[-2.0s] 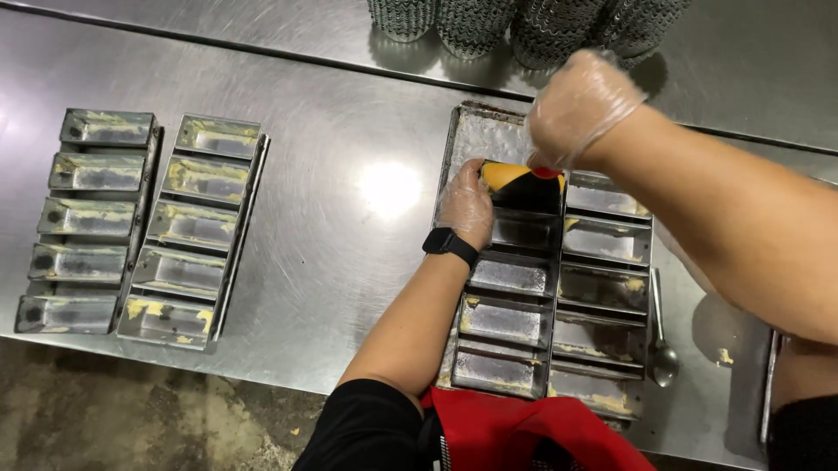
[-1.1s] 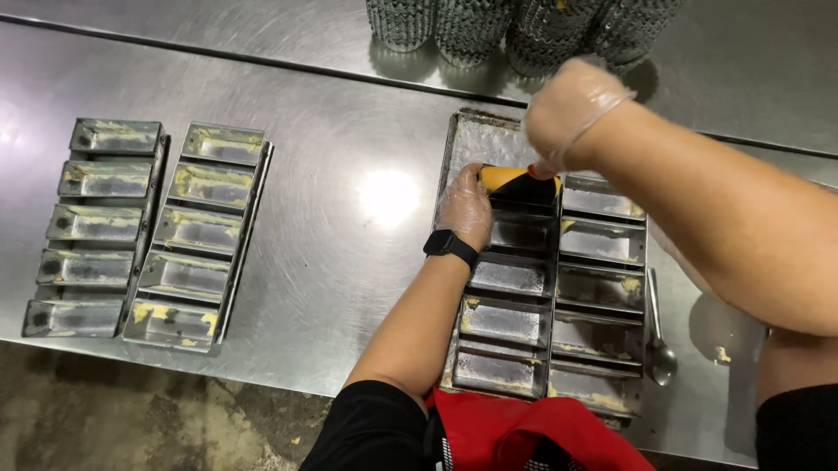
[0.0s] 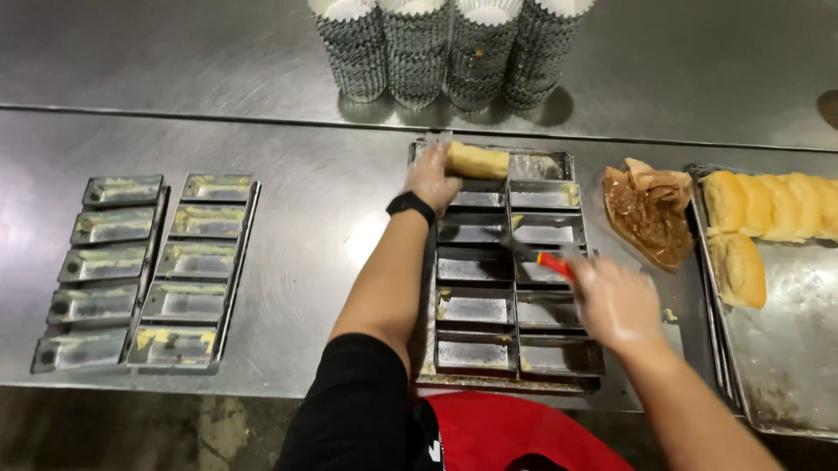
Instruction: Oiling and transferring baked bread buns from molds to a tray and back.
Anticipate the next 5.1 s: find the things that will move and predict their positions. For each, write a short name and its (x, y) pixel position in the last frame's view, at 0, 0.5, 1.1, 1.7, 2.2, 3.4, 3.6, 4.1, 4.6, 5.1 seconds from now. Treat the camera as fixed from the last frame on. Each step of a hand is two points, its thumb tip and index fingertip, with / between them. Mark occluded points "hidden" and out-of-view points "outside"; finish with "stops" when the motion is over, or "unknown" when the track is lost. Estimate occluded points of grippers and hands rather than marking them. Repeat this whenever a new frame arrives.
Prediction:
scraper with red and yellow handle: (542, 259) (533, 309) (558, 309) (558, 309) (558, 309) (650, 273) (601, 258) (346, 222) (300, 240) (339, 242)
baked bread bun: (477, 161) (486, 158) (625, 309) (754, 263) (766, 266) stops
five-slot metal mold strip: (474, 267) (474, 267) (474, 267) (474, 267) (474, 267) (462, 287) (376, 288) (155, 251) (203, 240) (211, 272)
five-slot metal mold strip: (551, 271) (551, 271) (551, 271) (551, 271) (551, 271) (589, 280) (541, 257) (294, 240) (247, 253) (274, 272)
left hand: (458, 179)/(450, 141) (466, 174)/(470, 150) (586, 291)/(618, 236) (440, 353)/(410, 304) (461, 321)/(433, 289) (411, 334)/(408, 321) (336, 354)/(329, 337) (108, 316)/(105, 297) (173, 296)/(173, 273) (184, 323)/(197, 308)
right hand: (581, 282)/(572, 262) (564, 346)/(574, 313) (649, 300)/(602, 283) (746, 266)/(769, 247) (653, 302)/(674, 267) (623, 287)/(629, 270) (581, 272)/(590, 255) (343, 259)/(354, 243) (309, 272)/(319, 256) (335, 294)/(347, 272)

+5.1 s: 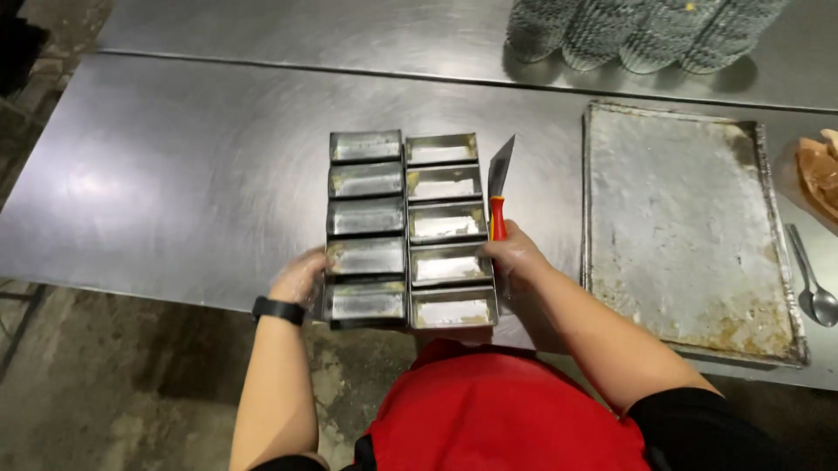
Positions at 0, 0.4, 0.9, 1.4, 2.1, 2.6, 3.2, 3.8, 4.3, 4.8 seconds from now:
scraper with red and yellow handle: (498, 200) (484, 220) (582, 234) (762, 255) (702, 221) (541, 194) (538, 186) (664, 153) (642, 175) (572, 201)
five-slot metal mold strip: (365, 218) (355, 229) (375, 218) (375, 218) (375, 218) (395, 221) (400, 251) (500, 212) (494, 226) (431, 206)
five-slot metal mold strip: (446, 224) (441, 231) (451, 228) (451, 228) (451, 228) (487, 229) (493, 239) (611, 203) (587, 208) (514, 211)
worn metal baking tray: (686, 225) (686, 225) (686, 225) (677, 233) (615, 220) (636, 195) (636, 195) (636, 195) (567, 211) (494, 206)
left hand: (333, 265)/(336, 252) (331, 261)/(322, 261) (362, 231)/(331, 192) (569, 292)/(553, 287) (475, 259)/(458, 242) (372, 223)/(358, 238) (377, 265)/(383, 255) (481, 225)/(483, 228) (492, 260)/(448, 237) (422, 241)/(390, 209)
right hand: (481, 252)/(488, 232) (472, 257)/(484, 234) (560, 262)/(568, 247) (739, 295)/(761, 286) (678, 254)/(693, 245) (528, 234)/(540, 233) (524, 235)/(521, 220) (637, 203)/(629, 184) (620, 212)/(619, 212) (555, 224)/(561, 225)

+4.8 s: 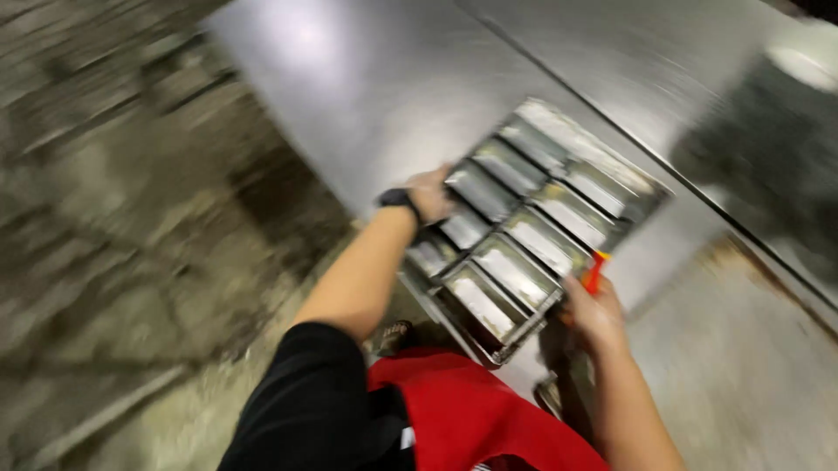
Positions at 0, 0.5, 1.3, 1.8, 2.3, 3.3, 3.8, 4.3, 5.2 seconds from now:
scraper with red and yellow handle: (597, 266) (452, 366) outside hidden hidden hidden (450, 350) (556, 367) outside
five-slot metal mold strip: (482, 192) (442, 186) stops
five-slot metal mold strip: (543, 242) (492, 234) stops
worn metal baking tray: (530, 225) (475, 210) stops
baking tray with bun-filled molds: hidden hidden hidden hidden outside (437, 291) (632, 408) (696, 415) outside
baked bread bun: hidden hidden hidden hidden hidden (446, 388) outside outside outside
left hand: (450, 206)/(446, 163) (337, 225)/(323, 194) outside unknown
right hand: (568, 277)/(573, 283) (549, 255)/(552, 249) outside unknown

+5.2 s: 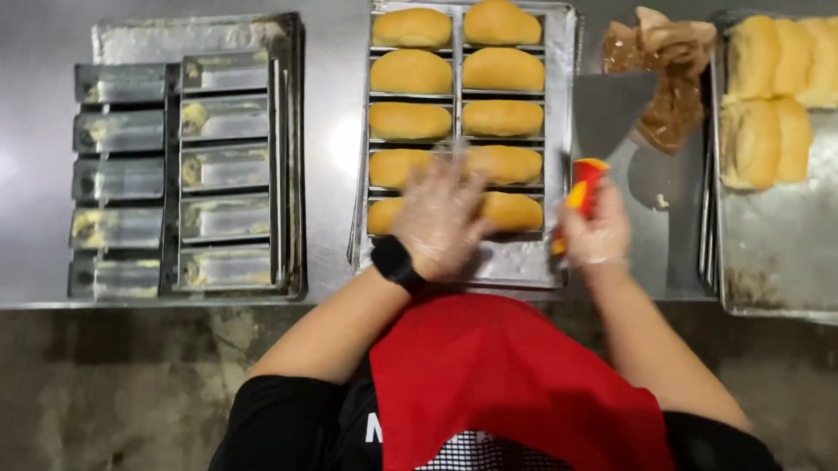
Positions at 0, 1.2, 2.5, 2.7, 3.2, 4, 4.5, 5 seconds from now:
scraper with red and yellow handle: (592, 164) (592, 165) (592, 165) (592, 165) (592, 165) (599, 172) (658, 182) (595, 202)
baked bread bun: (505, 212) (499, 224) (506, 236) (500, 234) (511, 244) (519, 238) stops
left hand: (495, 227)/(483, 164) (472, 252)/(472, 200) (471, 265)/(468, 210) (479, 263)/(477, 208) (489, 259)/(488, 232) (489, 248)/(503, 215) (490, 251)/(513, 229) (494, 248)/(510, 227)
right hand: (560, 210)/(577, 185) (495, 227)/(494, 201) (513, 251)/(489, 227) (513, 255)/(489, 210) (548, 269)/(546, 246) (577, 228)/(611, 185) (728, 219)/(734, 186) (669, 249)/(642, 211)

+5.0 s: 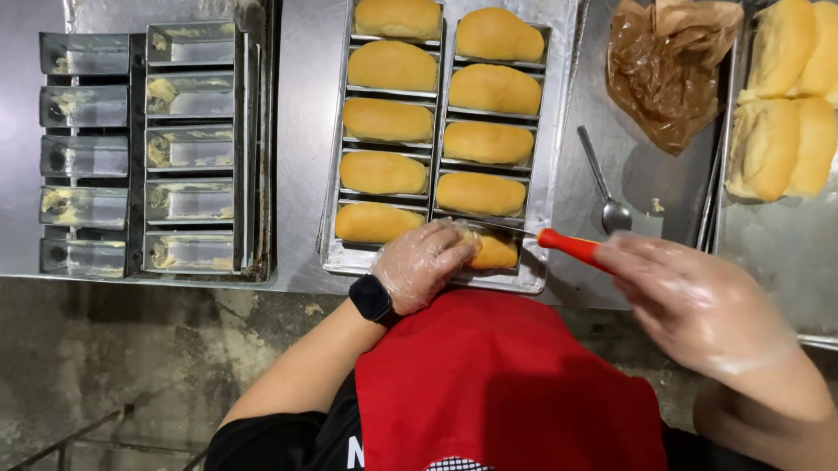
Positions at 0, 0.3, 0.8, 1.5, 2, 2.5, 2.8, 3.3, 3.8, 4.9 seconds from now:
scraper with red and yellow handle: (550, 239) (542, 195) (596, 178) (615, 288) (570, 236) (552, 232) (556, 215) (630, 211) (599, 152) (571, 159)
baked bread bun: (484, 250) (484, 250) (484, 250) (484, 250) (484, 250) (484, 250) (484, 250) (482, 241) (481, 224) outside
left hand: (455, 264)/(473, 244) (457, 268)/(472, 240) (466, 266)/(476, 233) (461, 255)/(488, 232) (456, 258)/(477, 239) (453, 257)/(478, 236) (454, 262)/(477, 236) (459, 261)/(470, 227) (458, 232)/(460, 189) (405, 245)/(372, 188)
right hand: (637, 286)/(610, 244) (603, 183)/(601, 150) (681, 159)/(695, 147) (686, 211)/(735, 197) (578, 143)/(611, 128) (550, 138)/(581, 125) (562, 127)/(592, 109) (693, 147)/(701, 140) (615, 204)/(637, 200) (824, 143)/outside

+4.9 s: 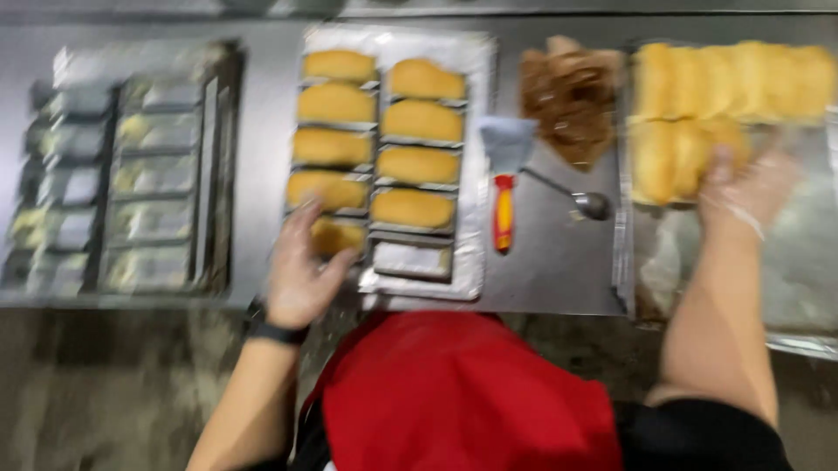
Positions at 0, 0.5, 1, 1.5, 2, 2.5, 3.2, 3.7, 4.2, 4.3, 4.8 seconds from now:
scraper with red and yellow handle: (504, 181) (504, 181) (504, 181) (504, 181) (503, 188) (543, 177) (401, 172) (387, 174) (378, 180) (369, 175) (416, 154)
baked bread bun: (727, 148) (702, 157) (702, 157) (702, 157) (702, 157) (702, 157) hidden hidden hidden hidden hidden
baked bread bun: (412, 208) (375, 214) (397, 212) (412, 213) (419, 221) stops
left hand: (348, 254)/(317, 203) (383, 236)/(376, 184) (380, 246)/(378, 188) (378, 249)/(374, 186) (378, 238)/(381, 191) (387, 251)/(408, 213) (388, 254)/(403, 224) (384, 249)/(398, 222) (386, 249)/(398, 223) (386, 249)/(397, 223) (392, 251)/(388, 214)
right hand: (715, 165)/(760, 139) (398, 240)/(403, 195) (394, 232)/(399, 193) (427, 215)/(433, 187) (491, 226)/(539, 176) (568, 225)/(582, 194) (435, 196)/(422, 175) (420, 198)/(414, 188) (409, 216)/(401, 197) (394, 206)/(392, 200) (412, 142)/(436, 119)

